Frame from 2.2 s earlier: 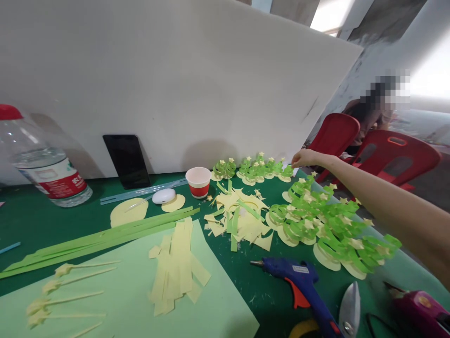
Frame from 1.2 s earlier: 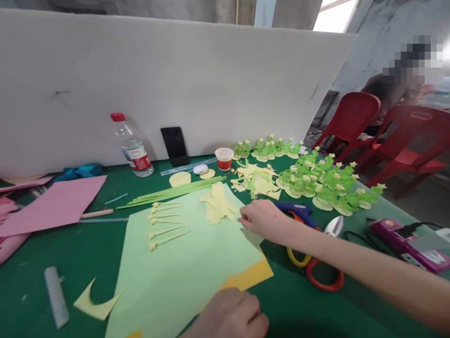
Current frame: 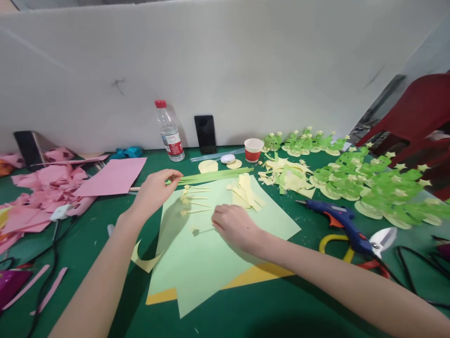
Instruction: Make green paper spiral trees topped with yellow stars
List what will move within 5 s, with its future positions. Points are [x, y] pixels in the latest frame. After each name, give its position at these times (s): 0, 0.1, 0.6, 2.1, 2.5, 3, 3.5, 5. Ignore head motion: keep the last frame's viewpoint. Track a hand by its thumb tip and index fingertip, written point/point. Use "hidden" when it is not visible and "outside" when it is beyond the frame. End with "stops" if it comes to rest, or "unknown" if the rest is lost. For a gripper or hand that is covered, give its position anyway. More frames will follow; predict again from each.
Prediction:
yellow star-topped paper stick: [206, 230] [221, 240] [248, 251] [256, 246] stops
long green paper strip: hidden hidden [211, 177] [294, 203] [283, 233] [310, 245] [331, 227] [336, 238]
left hand: [179, 178]/[184, 178] [176, 177]/[181, 177] [188, 178]/[188, 177] [252, 160]/[258, 152] [249, 183]/[240, 166] [281, 214]/[290, 217] [285, 215]/[300, 216] [285, 220]/[291, 224]
right hand: [216, 226]/[220, 227] [233, 229]/[235, 237] [263, 245]/[259, 252] [284, 201]/[295, 235] [312, 254]/[310, 264] [283, 219]/[285, 239] [301, 220]/[303, 237] [296, 229]/[301, 249]

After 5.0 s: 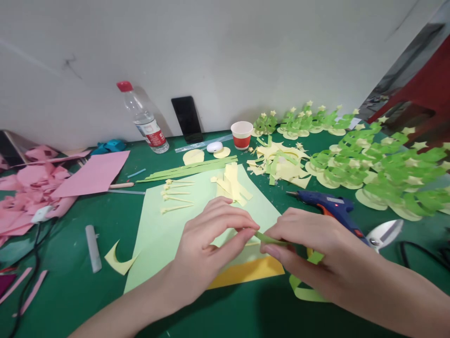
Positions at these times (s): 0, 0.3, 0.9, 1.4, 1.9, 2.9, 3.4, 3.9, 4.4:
long green paper strip: [313, 258] [314, 254] [308, 251] [298, 254] [298, 269] [301, 241] [330, 286] [344, 314] [318, 299]
left hand: [252, 231]/[258, 238] [255, 230]/[258, 235] [231, 201]/[231, 211] [246, 211]/[250, 221] [250, 223]/[263, 229] [254, 230]/[260, 238] [253, 227]/[262, 237] [267, 255]/[258, 262] [261, 252]/[249, 272]
right hand: [266, 242]/[270, 266] [269, 239]/[273, 265] [283, 221]/[285, 242] [273, 232]/[265, 216] [260, 230]/[262, 234] [265, 233]/[266, 247] [267, 235]/[263, 243] [276, 276]/[269, 275] [254, 269]/[259, 272]

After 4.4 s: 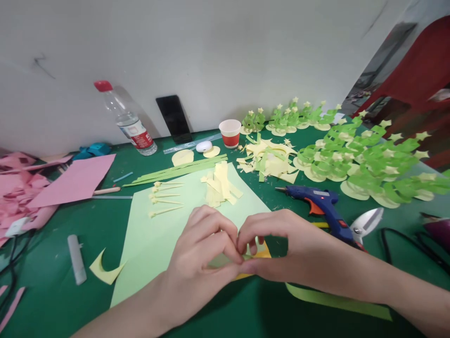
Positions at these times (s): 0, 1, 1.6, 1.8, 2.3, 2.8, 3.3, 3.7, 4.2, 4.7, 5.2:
long green paper strip: [299, 293] [357, 318] [291, 271] [288, 284] [287, 281] [277, 286] [283, 286] [290, 286] [290, 276] [290, 285] [281, 278]
left hand: [246, 250]/[232, 272] [260, 256]/[266, 241] [250, 244]/[237, 257] [248, 242]/[238, 256] [240, 233]/[243, 233] [241, 237]/[250, 243] [250, 236]/[239, 250] [244, 239]/[247, 251] [248, 239]/[252, 248] [246, 238]/[232, 260] [240, 240]/[254, 242]
right hand: [238, 268]/[243, 271] [238, 287]/[204, 260] [234, 246]/[233, 252] [231, 252]/[234, 254] [233, 240]/[232, 243] [240, 257]/[233, 249] [233, 249]/[234, 253] [241, 270]/[235, 255] [236, 249]/[242, 255] [235, 260]/[237, 261] [241, 258]/[240, 256]

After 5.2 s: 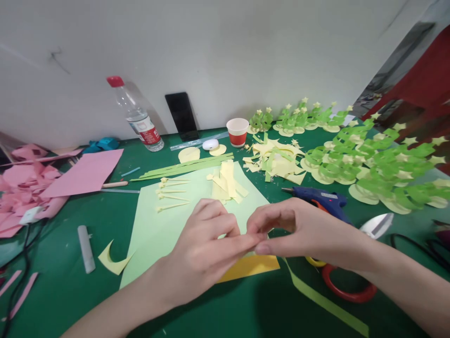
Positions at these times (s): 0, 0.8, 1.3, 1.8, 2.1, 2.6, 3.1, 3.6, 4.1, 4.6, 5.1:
long green paper strip: [292, 277] [293, 278] [306, 273] [295, 283] [297, 274] [301, 277] [266, 244] [297, 267] [282, 271] [294, 269] [302, 272]
left hand: [250, 238]/[264, 240] [248, 235]/[240, 258] [253, 238]/[264, 241] [247, 239]/[250, 253] [243, 237]/[243, 251] [253, 242]/[266, 251] [241, 237]/[240, 250] [255, 245]/[265, 258] [256, 242]/[256, 249] [248, 239]/[243, 255] [256, 247]/[249, 260]
right hand: [251, 256]/[250, 253] [243, 257]/[242, 253] [250, 247]/[253, 249] [253, 271]/[246, 256] [243, 252]/[243, 251] [251, 264]/[251, 256] [243, 257]/[241, 255] [247, 253]/[253, 256] [244, 249]/[244, 252] [242, 255]/[243, 257] [246, 266]/[246, 261]

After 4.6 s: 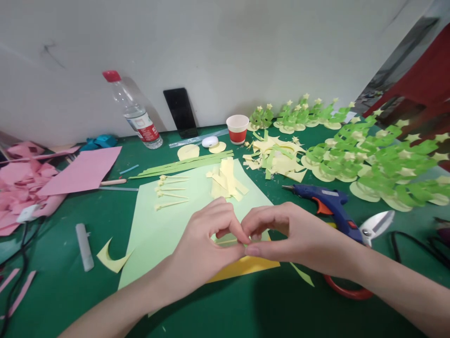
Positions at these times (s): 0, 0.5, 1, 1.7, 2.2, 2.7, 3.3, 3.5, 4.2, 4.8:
long green paper strip: [295, 268] [304, 270] [290, 265] [295, 262] [260, 244] [262, 238] [253, 239] [257, 240] [255, 238] [245, 251]
left hand: [248, 237]/[244, 253] [257, 245]/[249, 258] [262, 244]/[263, 250] [254, 239]/[259, 250] [263, 239]/[235, 255] [251, 242]/[274, 250] [254, 240]/[256, 248] [253, 243]/[273, 250] [256, 238]/[264, 243] [255, 241]/[239, 259]
right hand: [242, 253]/[243, 256] [246, 264]/[246, 259] [247, 253]/[249, 255] [242, 246]/[245, 251] [238, 258]/[245, 258] [252, 258]/[250, 254] [242, 248]/[248, 253] [245, 247]/[251, 254] [245, 251]/[248, 250] [238, 262]/[243, 259]

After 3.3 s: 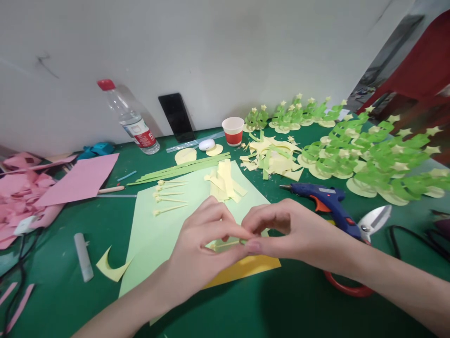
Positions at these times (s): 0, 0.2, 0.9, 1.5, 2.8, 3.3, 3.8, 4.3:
long green paper strip: [250, 240] [254, 241] [252, 240] [243, 253] [264, 250] [258, 245] [247, 249] [248, 251]
left hand: [252, 242]/[253, 249] [251, 244]/[271, 251] [253, 240]/[261, 244] [253, 243]/[238, 261] [249, 240]/[249, 257] [254, 253]/[264, 265] [253, 245]/[248, 259] [253, 245]/[249, 258]
right hand: [240, 250]/[246, 255] [242, 249]/[249, 255] [242, 253]/[246, 251] [236, 265]/[241, 261] [247, 272]/[241, 259] [247, 263]/[252, 261] [244, 260]/[246, 259] [246, 263]/[246, 262]

